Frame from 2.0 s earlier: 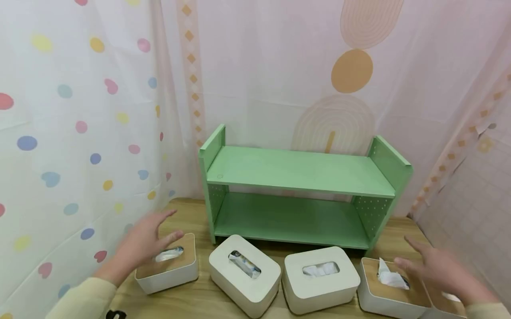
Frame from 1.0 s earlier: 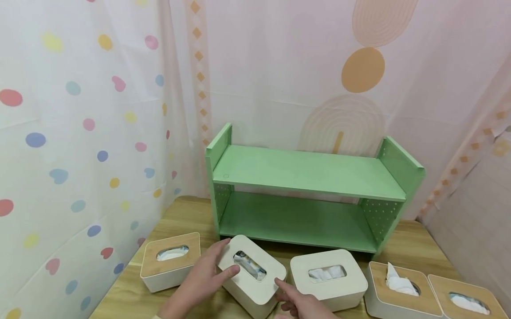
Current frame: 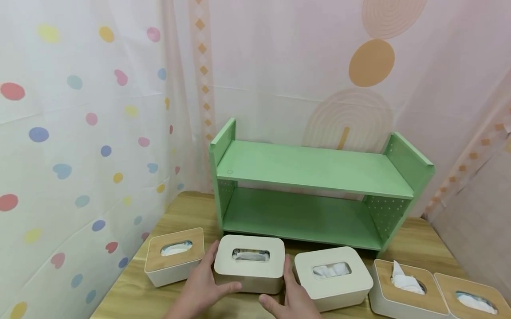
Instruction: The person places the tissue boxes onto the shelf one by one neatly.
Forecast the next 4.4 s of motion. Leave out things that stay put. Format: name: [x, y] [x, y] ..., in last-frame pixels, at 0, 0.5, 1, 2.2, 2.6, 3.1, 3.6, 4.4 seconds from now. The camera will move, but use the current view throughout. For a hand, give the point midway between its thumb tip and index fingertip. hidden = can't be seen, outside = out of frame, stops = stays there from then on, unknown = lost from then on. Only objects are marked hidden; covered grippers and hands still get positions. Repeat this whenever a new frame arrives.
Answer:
cream tissue box: [250, 262] [249, 262] [249, 261] [251, 232] [253, 227] [253, 225] [253, 224] [253, 220]
left hand: [218, 260] [217, 261] [216, 260] [219, 230] [223, 222] [221, 220] [221, 220] [217, 218]
right hand: [265, 269] [262, 267] [262, 259] [265, 234] [265, 226] [267, 222] [265, 223] [268, 219]

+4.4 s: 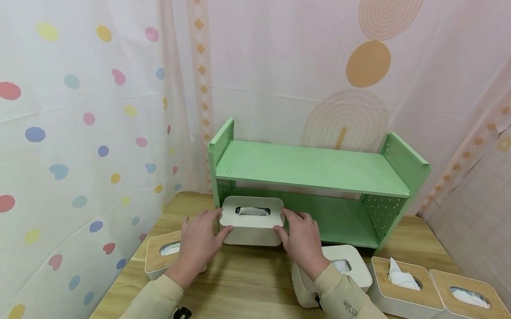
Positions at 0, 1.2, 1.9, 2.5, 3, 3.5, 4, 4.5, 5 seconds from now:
cream tissue box: [252, 220] [252, 214] [252, 213] [253, 208] stops
cream tissue box: [335, 273] [335, 273] [335, 273] [335, 273] [335, 273] [335, 273] [335, 273] [328, 272] [309, 266]
left hand: [216, 218] [217, 212] [220, 224] [222, 221] [222, 220] [225, 226] [254, 264] [289, 291] [265, 268]
right hand: [267, 218] [266, 217] [264, 229] [262, 228] [261, 227] [272, 232] [329, 251] [331, 265] [318, 266]

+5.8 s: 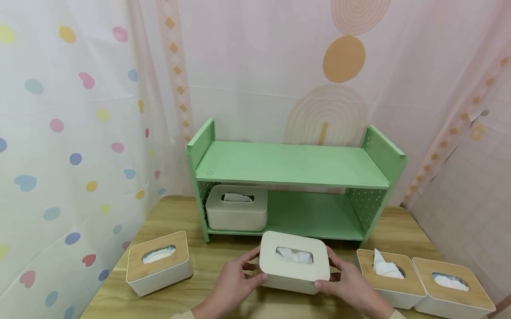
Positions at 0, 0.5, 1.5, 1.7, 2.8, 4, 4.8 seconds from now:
cream tissue box: [294, 261] [302, 243] [301, 221] [301, 221] [302, 211] stops
left hand: [255, 260] [262, 244] [264, 228] [265, 234] [269, 229] [217, 247] [125, 261]
right hand: [307, 262] [314, 247] [317, 229] [316, 232] [312, 233] [310, 242] [275, 262]

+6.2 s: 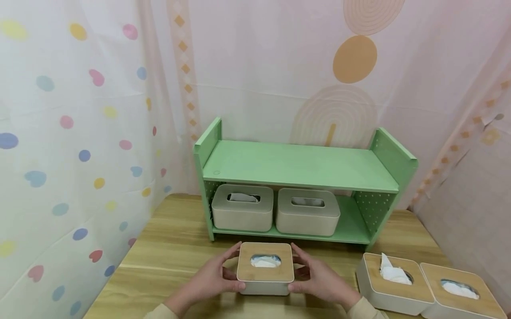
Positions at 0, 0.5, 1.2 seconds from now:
right hand: [276, 262] [276, 261] [278, 251]

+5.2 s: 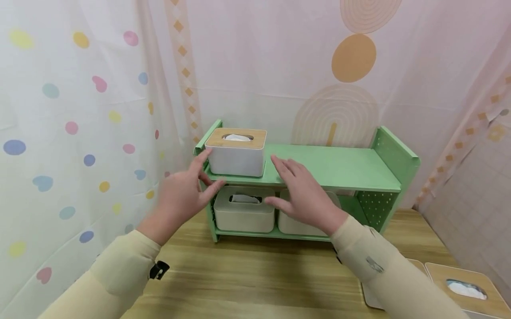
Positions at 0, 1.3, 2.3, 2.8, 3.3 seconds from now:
wooden-lid tissue box with tissue sticking up: [394, 285] [391, 280] [300, 274] [298, 274] [298, 270]
left hand: [208, 166] [287, 292] [266, 271] [264, 271] [264, 267]
right hand: [257, 180] [387, 276] [301, 268] [307, 272] [309, 267]

